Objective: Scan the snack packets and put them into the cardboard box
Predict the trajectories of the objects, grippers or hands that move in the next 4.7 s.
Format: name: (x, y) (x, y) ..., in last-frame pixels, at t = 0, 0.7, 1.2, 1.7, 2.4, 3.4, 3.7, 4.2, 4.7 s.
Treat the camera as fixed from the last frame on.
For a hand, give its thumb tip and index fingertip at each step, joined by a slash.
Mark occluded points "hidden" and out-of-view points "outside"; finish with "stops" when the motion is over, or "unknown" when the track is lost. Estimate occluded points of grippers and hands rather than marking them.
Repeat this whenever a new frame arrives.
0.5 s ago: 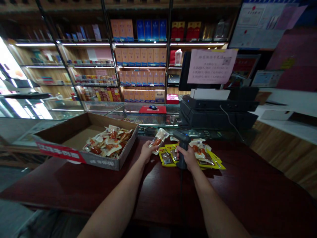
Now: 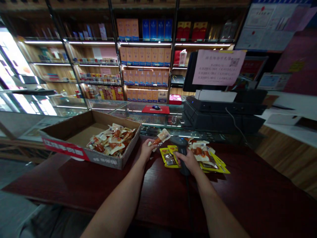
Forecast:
black barcode scanner: (183, 153) (182, 153) (172, 146) (146, 140) (185, 146) (179, 156) (179, 157) (178, 156) (173, 150)
white and orange snack packet: (159, 139) (159, 140) (152, 130) hidden hidden hidden hidden hidden hidden
yellow snack packet: (168, 157) (168, 157) (168, 157) (168, 157) (170, 159) (159, 137) (159, 137) (159, 137) (158, 133)
left hand: (158, 146)/(154, 143) (158, 145)/(154, 142) (152, 134)/(147, 131) unknown
right hand: (175, 152)/(179, 153) (175, 153)/(178, 154) (166, 145)/(168, 145) (139, 140)/(142, 137) (178, 144)/(181, 146) (173, 155)/(176, 155) (172, 157)/(174, 157) (172, 157)/(174, 156) (166, 149)/(168, 148)

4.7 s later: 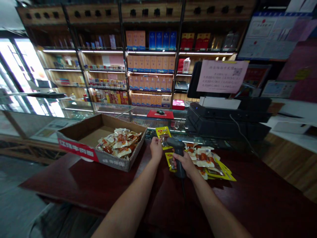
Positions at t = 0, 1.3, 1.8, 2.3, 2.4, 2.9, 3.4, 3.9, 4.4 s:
black barcode scanner: (179, 154) (182, 154) (187, 158) (182, 162) (182, 161) (182, 162) (174, 152) (151, 146) (177, 150)
yellow snack packet: (164, 137) (134, 136) stops
yellow snack packet: (171, 161) (173, 163) (173, 156) (161, 142) (161, 142) (161, 142) (157, 133) (126, 133) (126, 133)
left hand: (160, 139)/(159, 142) (170, 153)/(164, 156) (167, 154)/(166, 156) (158, 146)/(157, 148) (158, 146)/(157, 148) (158, 146)/(157, 148) (153, 137)/(152, 138) (118, 130)/(117, 129) (160, 139)/(160, 135)
right hand: (173, 153)/(174, 152) (175, 151)/(177, 150) (181, 155)/(183, 155) (176, 161)/(177, 159) (176, 162)/(176, 160) (176, 161)/(176, 159) (168, 151)/(169, 149) (144, 145)/(147, 143) (171, 147)/(172, 145)

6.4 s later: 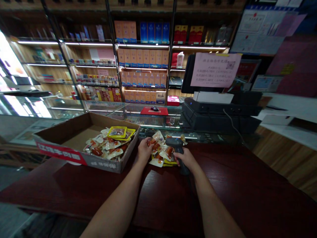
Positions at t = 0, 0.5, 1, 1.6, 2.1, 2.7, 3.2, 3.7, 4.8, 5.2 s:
black barcode scanner: (179, 153) (179, 152) (164, 150) (141, 144) (179, 151) (185, 154) (185, 155) (184, 154) (146, 146) (176, 152)
white and orange snack packet: (155, 141) (156, 141) (141, 127) (114, 132) (116, 145) (116, 145) (116, 145) (116, 145) hidden hidden
white and orange snack packet: hidden hidden hidden hidden (160, 143) (161, 140) (159, 141) (159, 142) (114, 133) (112, 139)
left hand: (152, 144)/(151, 139) (152, 145)/(151, 140) (140, 131)/(136, 126) (110, 130)/(105, 126) (164, 145)/(161, 145) (161, 147)/(160, 143) (159, 147)/(158, 144) (158, 147)/(157, 144) (115, 133)/(116, 131) (159, 148)/(156, 148)
right hand: (173, 153)/(175, 152) (173, 153)/(175, 153) (156, 145)/(159, 145) (134, 145)/(136, 143) (172, 146)/(174, 147) (179, 152)/(180, 151) (179, 153)/(180, 152) (177, 153)/(179, 152) (139, 146)/(140, 143) (169, 149)/(171, 149)

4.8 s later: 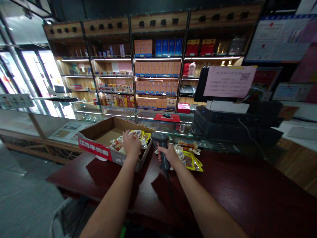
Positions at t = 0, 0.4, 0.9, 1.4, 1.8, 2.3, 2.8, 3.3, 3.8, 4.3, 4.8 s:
black barcode scanner: (164, 148) (191, 156) (194, 161) (192, 162) (192, 162) (184, 156) (162, 148) (168, 152) (194, 158) (191, 159) (191, 160)
white and orange snack packet: hidden (170, 149) (171, 152) (164, 147) (165, 147) (164, 139) (127, 132) (130, 141) stops
left hand: (137, 135)/(137, 133) (174, 152)/(171, 152) (171, 155)/(171, 151) (164, 152)/(164, 146) (164, 152)/(163, 148) (165, 144)/(163, 139) (131, 134)/(127, 132) (148, 137)/(149, 134) (170, 152)/(166, 147) (168, 154)/(164, 154) (165, 154)/(165, 154)
right hand: (158, 147)/(158, 145) (184, 153)/(186, 154) (187, 159)/(189, 159) (186, 161)/(186, 160) (186, 161)/(186, 161) (178, 154)/(180, 157) (156, 147)/(157, 146) (161, 150)/(163, 150) (189, 155)/(190, 157) (185, 157)/(186, 158) (185, 158)/(186, 159)

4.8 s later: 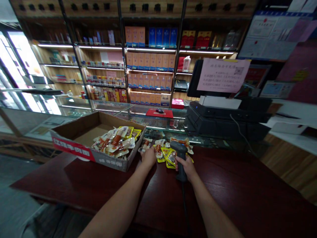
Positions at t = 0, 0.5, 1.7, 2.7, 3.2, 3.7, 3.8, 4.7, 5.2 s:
black barcode scanner: (181, 158) (182, 158) (180, 157) (153, 147) (185, 155) (183, 157) (183, 157) (179, 159) (180, 159)
white and orange snack packet: (158, 146) (156, 143) (157, 142) (118, 137) hidden hidden hidden hidden hidden
left hand: (155, 152)/(155, 152) (156, 150)/(153, 147) (156, 147)/(155, 144) (120, 130)/(120, 125) (149, 146)/(151, 145) (151, 150)/(148, 148) (150, 148)/(148, 147) (158, 144)/(155, 144) (158, 144)/(156, 145)
right hand: (175, 156)/(177, 157) (176, 156)/(177, 157) (174, 154)/(176, 154) (147, 146)/(149, 147) (179, 152)/(181, 153) (177, 154)/(178, 155) (177, 154)/(178, 155) (174, 158)/(174, 158) (174, 158)/(175, 157)

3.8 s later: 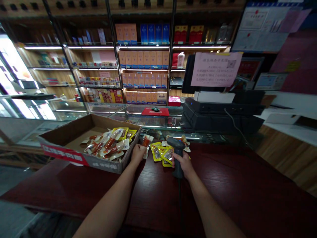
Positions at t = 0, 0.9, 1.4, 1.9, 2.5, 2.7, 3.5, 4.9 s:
black barcode scanner: (178, 155) (175, 158) (176, 157) (165, 153) (133, 144) (132, 146) (178, 155) (173, 161)
white and orange snack packet: (146, 143) (147, 141) (146, 141) (142, 131) (102, 125) hidden hidden hidden
yellow snack packet: (157, 152) (157, 152) (157, 152) (157, 152) (157, 152) (157, 152) hidden (151, 140)
left hand: (146, 148)/(144, 147) (154, 143)/(150, 144) (154, 143)/(151, 144) (145, 134)/(146, 132) (98, 128)/(99, 127) (97, 128)/(91, 123) unknown
right hand: (172, 153)/(174, 153) (169, 157)/(170, 156) (170, 156)/(171, 156) (159, 150)/(161, 152) (126, 144)/(129, 144) (124, 146)/(127, 145) (172, 152)/(175, 154) (166, 160)/(168, 157)

